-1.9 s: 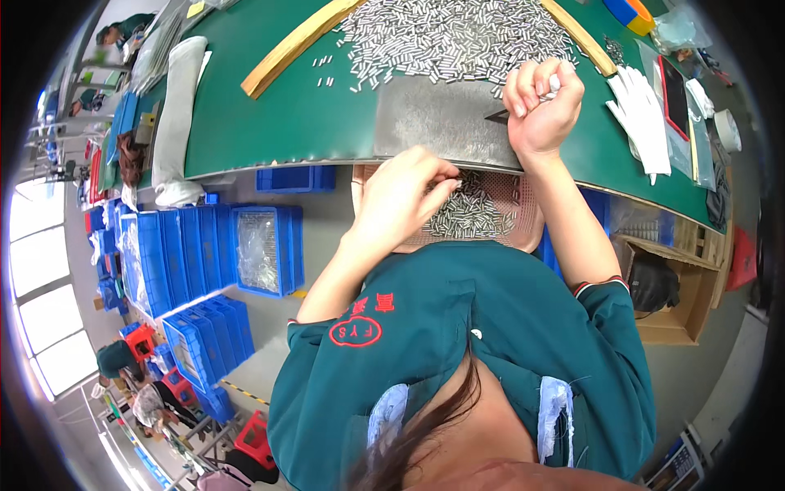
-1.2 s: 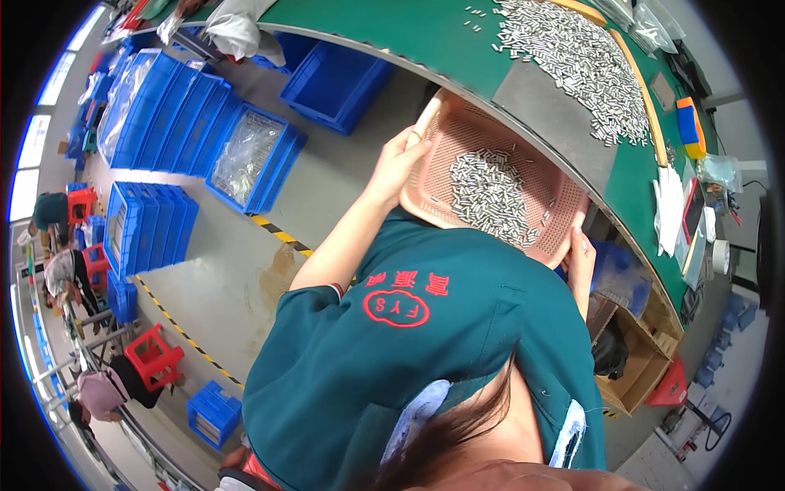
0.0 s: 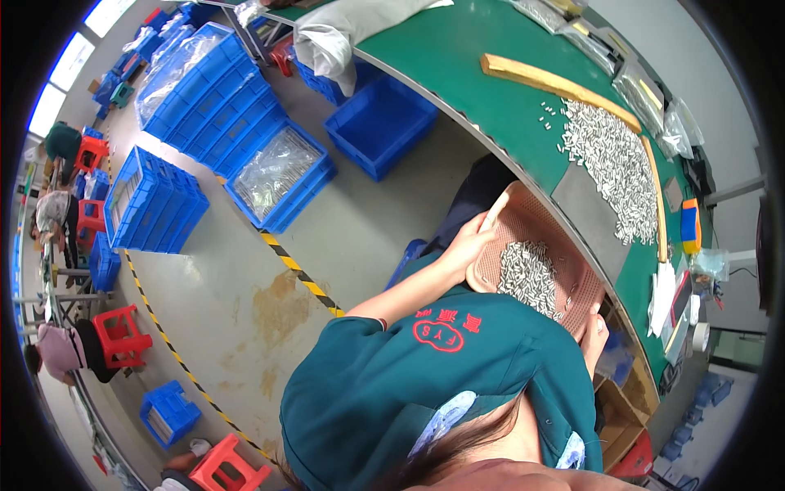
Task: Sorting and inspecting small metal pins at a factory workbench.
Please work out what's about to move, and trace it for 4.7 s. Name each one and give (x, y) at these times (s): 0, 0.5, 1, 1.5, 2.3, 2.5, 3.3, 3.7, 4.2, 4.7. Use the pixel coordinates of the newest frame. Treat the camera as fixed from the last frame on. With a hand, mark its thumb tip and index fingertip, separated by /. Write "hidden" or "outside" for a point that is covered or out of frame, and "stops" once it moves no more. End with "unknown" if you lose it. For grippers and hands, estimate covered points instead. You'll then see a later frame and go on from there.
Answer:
pink plastic basket of pins: (537, 266) (551, 278) (554, 278) (552, 282) (539, 271) (528, 260) (518, 257) (525, 264) (519, 263) (514, 268)
left hand: (496, 235)/(500, 215) (528, 241)/(537, 221) (531, 253)/(538, 231) (524, 251)/(532, 230) (500, 242)/(513, 220) (483, 234)/(494, 208) (462, 221)/(471, 196) (474, 223)/(484, 199) (469, 225)/(472, 199) (483, 196)/(482, 183)
right hand: (593, 311)/(584, 322) (588, 331)/(579, 343) (596, 329)/(587, 343) (597, 332)/(589, 350) (582, 325)/(572, 334) (575, 311)/(566, 321) (571, 292)/(563, 303) (574, 298)/(565, 310) (567, 299)/(561, 314) (561, 307)/(559, 305)

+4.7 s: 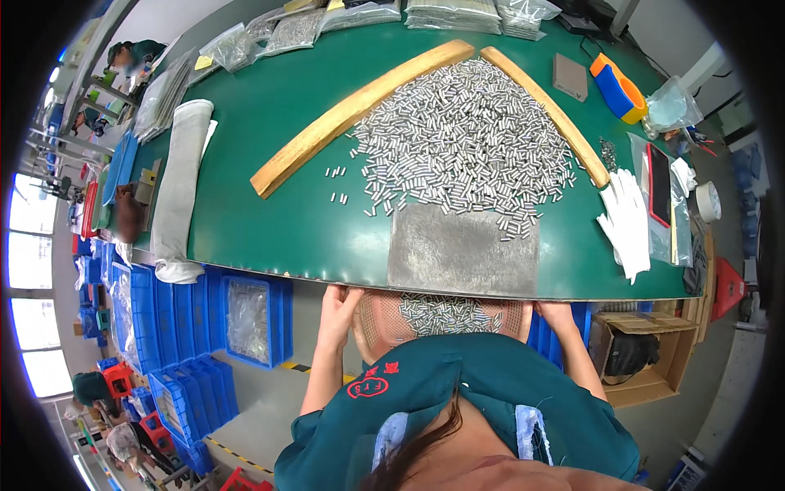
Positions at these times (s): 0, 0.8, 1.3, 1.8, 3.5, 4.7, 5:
left hand: (361, 287)/(357, 271) (369, 269)/(366, 258) (339, 276)/(345, 266) (437, 214)/(439, 205) (453, 254)/(449, 250) (453, 251)/(458, 242) (446, 249)/(445, 243)
right hand: (528, 292)/(528, 287) (532, 282)/(534, 271) (628, 293)/(606, 311) (536, 192)/(505, 237) (525, 191)/(512, 233) (537, 183)/(522, 225) (531, 185)/(517, 227)

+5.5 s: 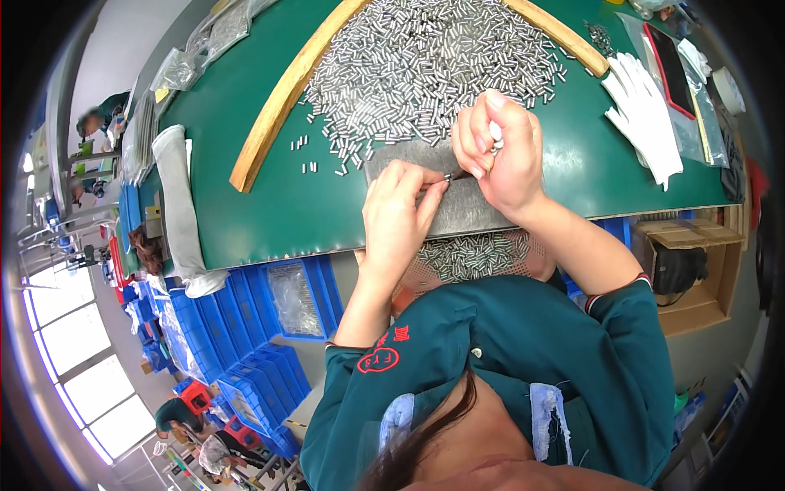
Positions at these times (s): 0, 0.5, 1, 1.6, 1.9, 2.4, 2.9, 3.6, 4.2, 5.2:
scraping blade with cloth-wrapped handle: (481, 155) (475, 169) (482, 149) (492, 142) (491, 145) (488, 151) stops
left hand: (439, 185)/(433, 182) (443, 187)/(435, 184) (420, 153)/(418, 144) (436, 149)/(438, 137) (435, 171)/(437, 160) (445, 177)/(439, 172) (441, 178)/(442, 170) (449, 192)/(437, 176) (441, 182)/(438, 174) (443, 184)/(438, 176)
right hand: (494, 91)/(490, 144) (477, 120)/(481, 165) (498, 93)/(471, 136) (515, 71)/(500, 121) (511, 77)/(498, 129) (505, 87)/(496, 138) (505, 94)/(494, 142) unknown

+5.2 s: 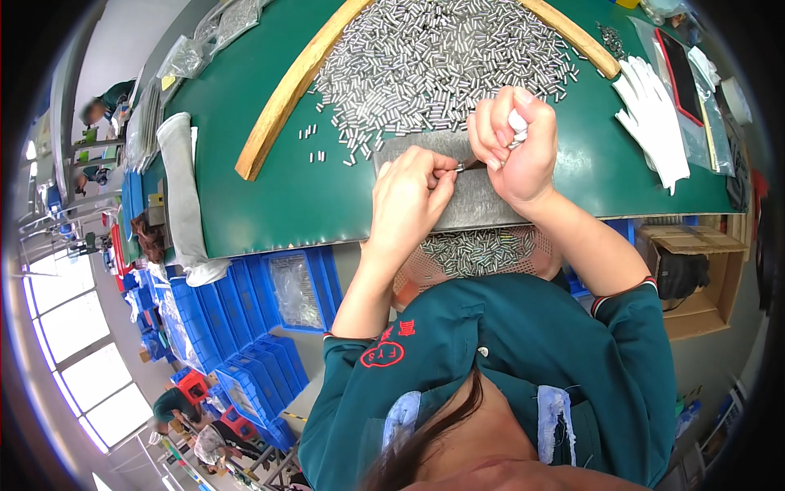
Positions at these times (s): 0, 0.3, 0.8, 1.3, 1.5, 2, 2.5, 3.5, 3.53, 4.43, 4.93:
scraping blade with cloth-wrapped handle: (499, 147) (492, 163) (505, 140) (498, 145) (497, 147) (482, 159) (503, 143) (495, 150) stops
right hand: (523, 90)/(508, 137) (503, 120)/(494, 167) (533, 81)/(518, 126) (519, 88)/(507, 135) (519, 91)/(504, 139) (494, 115)/(489, 161) (528, 82)/(512, 127) (511, 96)/(501, 145) (509, 99)/(499, 148) (521, 92)/(508, 137) (517, 91)/(504, 140)

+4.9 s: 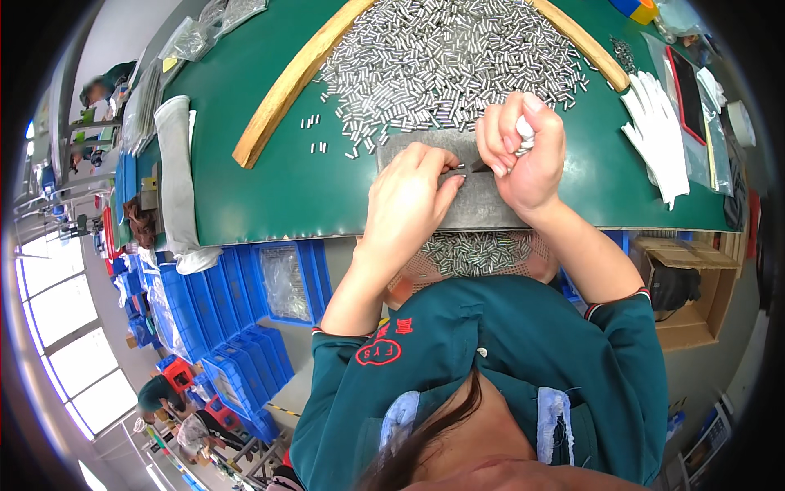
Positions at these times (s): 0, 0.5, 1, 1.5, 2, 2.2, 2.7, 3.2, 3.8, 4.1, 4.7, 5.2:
scraping blade with cloth-wrapped handle: (505, 151) (501, 148) (493, 158) (497, 158) (493, 159) (504, 155) (502, 152) (521, 141) (526, 180) (520, 176) (513, 184) (522, 167)
heap of small metal pins: (450, 61) (450, 61) (450, 61) (450, 61) (453, 48) (454, 48) (437, 54) (433, 63) (440, 66) (445, 67) (447, 83) (447, 83)
left hand: (454, 176)/(449, 168) (451, 181)/(445, 175) (450, 178)/(444, 174) (406, 147)/(405, 133) (439, 24)/(433, 1) (459, 39)/(437, 13) (464, 129)/(452, 80) (463, 183)/(464, 132) (475, 157)/(473, 95) (457, 88)/(446, 44) (440, 231)/(435, 221) (499, 178)/(488, 163)
right hand: (531, 96)/(513, 144) (527, 92)/(511, 139) (511, 115)/(499, 158) (514, 107)/(472, 86) (508, 112)/(460, 147) (544, 97)/(501, 153) (527, 92)/(474, 102) (565, 82)/(525, 117) (549, 138)/(497, 105) (539, 129)/(489, 103) (531, 126)/(476, 139) (567, 105)/(536, 150)

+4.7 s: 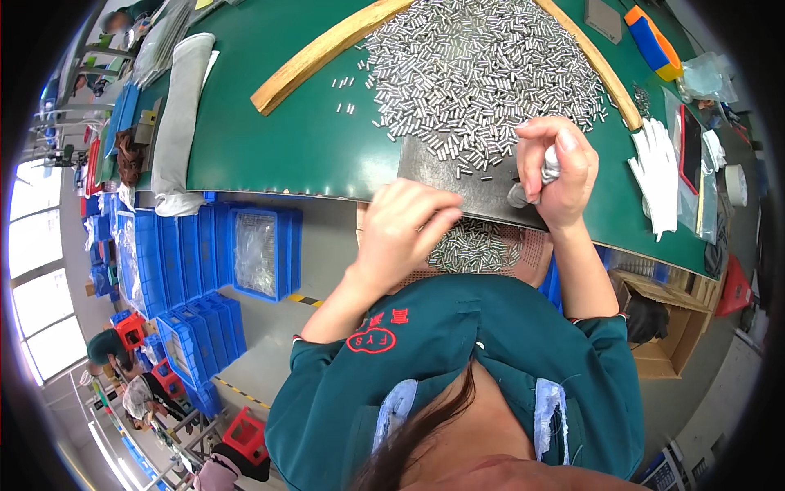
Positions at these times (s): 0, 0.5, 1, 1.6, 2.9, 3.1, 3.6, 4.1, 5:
scraping blade with cloth-wrapped handle: (540, 176) (546, 165) (539, 170) (559, 164) (530, 178) (535, 176) (538, 178) (537, 177) (527, 178)
left hand: (452, 212)/(450, 201) (519, 174)/(512, 157) (526, 181)/(520, 164) (437, 215)/(443, 191) (462, 189)/(460, 181) (460, 191)/(456, 182) (464, 190)/(459, 186) (462, 190)/(460, 185) (454, 187)/(458, 181)
right hand: (566, 130)/(514, 130) (596, 123)/(561, 154) (573, 131)/(541, 156) (619, 129)/(566, 159) (568, 131)/(545, 184) (569, 128)/(541, 179) (565, 128)/(555, 180) (570, 129)/(553, 183) (570, 131)/(554, 186)

